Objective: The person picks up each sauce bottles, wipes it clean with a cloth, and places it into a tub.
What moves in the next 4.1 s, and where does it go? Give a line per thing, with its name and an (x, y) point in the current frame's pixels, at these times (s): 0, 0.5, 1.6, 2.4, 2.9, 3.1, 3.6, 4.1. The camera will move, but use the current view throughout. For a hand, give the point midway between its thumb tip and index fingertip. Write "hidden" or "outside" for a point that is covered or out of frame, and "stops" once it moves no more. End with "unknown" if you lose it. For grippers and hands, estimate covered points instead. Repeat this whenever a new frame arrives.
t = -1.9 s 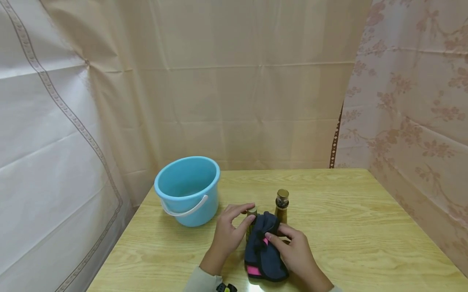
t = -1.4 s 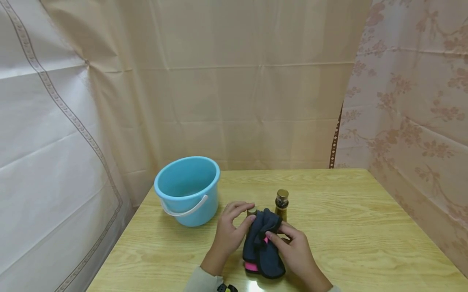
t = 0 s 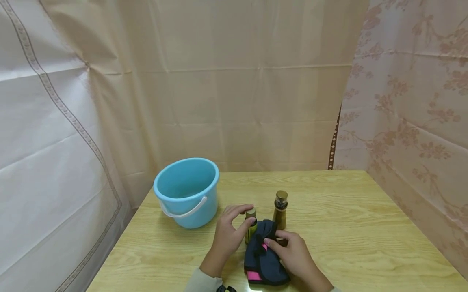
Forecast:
small sauce bottle with green label: (249, 229) (249, 227) (244, 217) (229, 173) (213, 154) (208, 154) (193, 159) (191, 170)
left hand: (254, 212) (254, 211) (251, 203) (233, 155) (216, 136) (210, 137) (195, 142) (192, 156)

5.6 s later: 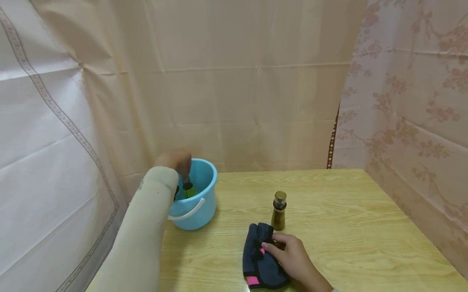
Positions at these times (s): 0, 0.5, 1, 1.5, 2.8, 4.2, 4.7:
brown sauce bottle with gold cap: (279, 212) (279, 212) (279, 212) (279, 212) (279, 212) (273, 213) (261, 218)
dark navy and pink cloth: (262, 257) (263, 257) (263, 257) (263, 257) (267, 260) (276, 260) (283, 254)
left hand: (189, 178) (189, 178) (190, 178) (190, 180) (248, 172) (279, 197) (267, 203)
right hand: (263, 242) (264, 243) (263, 243) (263, 242) (266, 243) (274, 241) (285, 232)

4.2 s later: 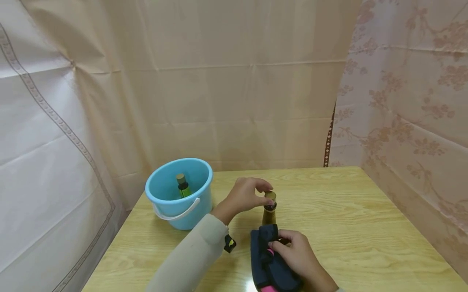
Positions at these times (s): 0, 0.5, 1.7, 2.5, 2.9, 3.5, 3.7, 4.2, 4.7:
brown sauce bottle with gold cap: (269, 212) (257, 217) (249, 220) (247, 223) stops
dark navy and pink cloth: (271, 260) (279, 253) (267, 264) (283, 233) (272, 231) (271, 237) (270, 238) (270, 240) (270, 243)
left hand: (274, 196) (262, 202) (253, 205) (251, 208) (251, 210) stops
right hand: (270, 240) (280, 231) (253, 264) (277, 218) (268, 215) (264, 221) (264, 222) (264, 225) (263, 228)

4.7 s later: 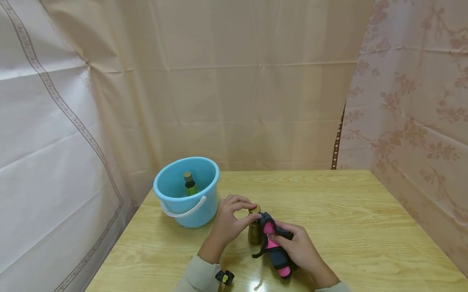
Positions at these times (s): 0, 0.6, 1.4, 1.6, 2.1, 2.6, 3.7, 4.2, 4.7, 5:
right hand: (268, 229) (266, 233) (266, 239) (266, 238) (266, 236) (266, 228) (270, 223) (270, 223) (266, 225) (268, 227)

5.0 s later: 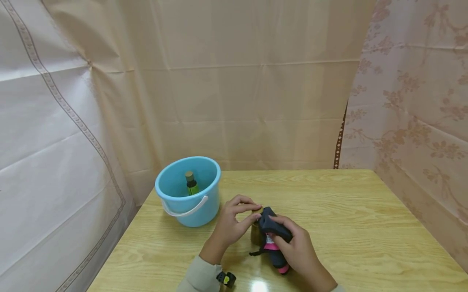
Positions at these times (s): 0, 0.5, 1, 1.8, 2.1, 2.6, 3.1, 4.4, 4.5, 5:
dark navy and pink cloth: (275, 239) (277, 240) (278, 246) (281, 249) (281, 249) (278, 247) (277, 241) stops
right hand: (269, 227) (270, 229) (270, 236) (268, 240) (269, 239) (269, 233) (271, 227) stops

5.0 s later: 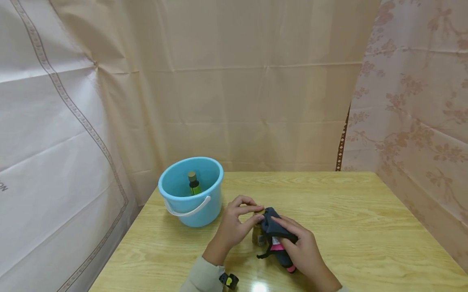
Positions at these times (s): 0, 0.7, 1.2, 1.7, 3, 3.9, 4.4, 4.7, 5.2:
dark navy and pink cloth: (279, 238) (280, 244) (281, 248) (283, 250) (280, 239) (280, 239) (280, 240) (281, 240) (282, 244)
right hand: (274, 225) (272, 231) (272, 236) (271, 241) (275, 226) (275, 226) (275, 227) (275, 227) (275, 232)

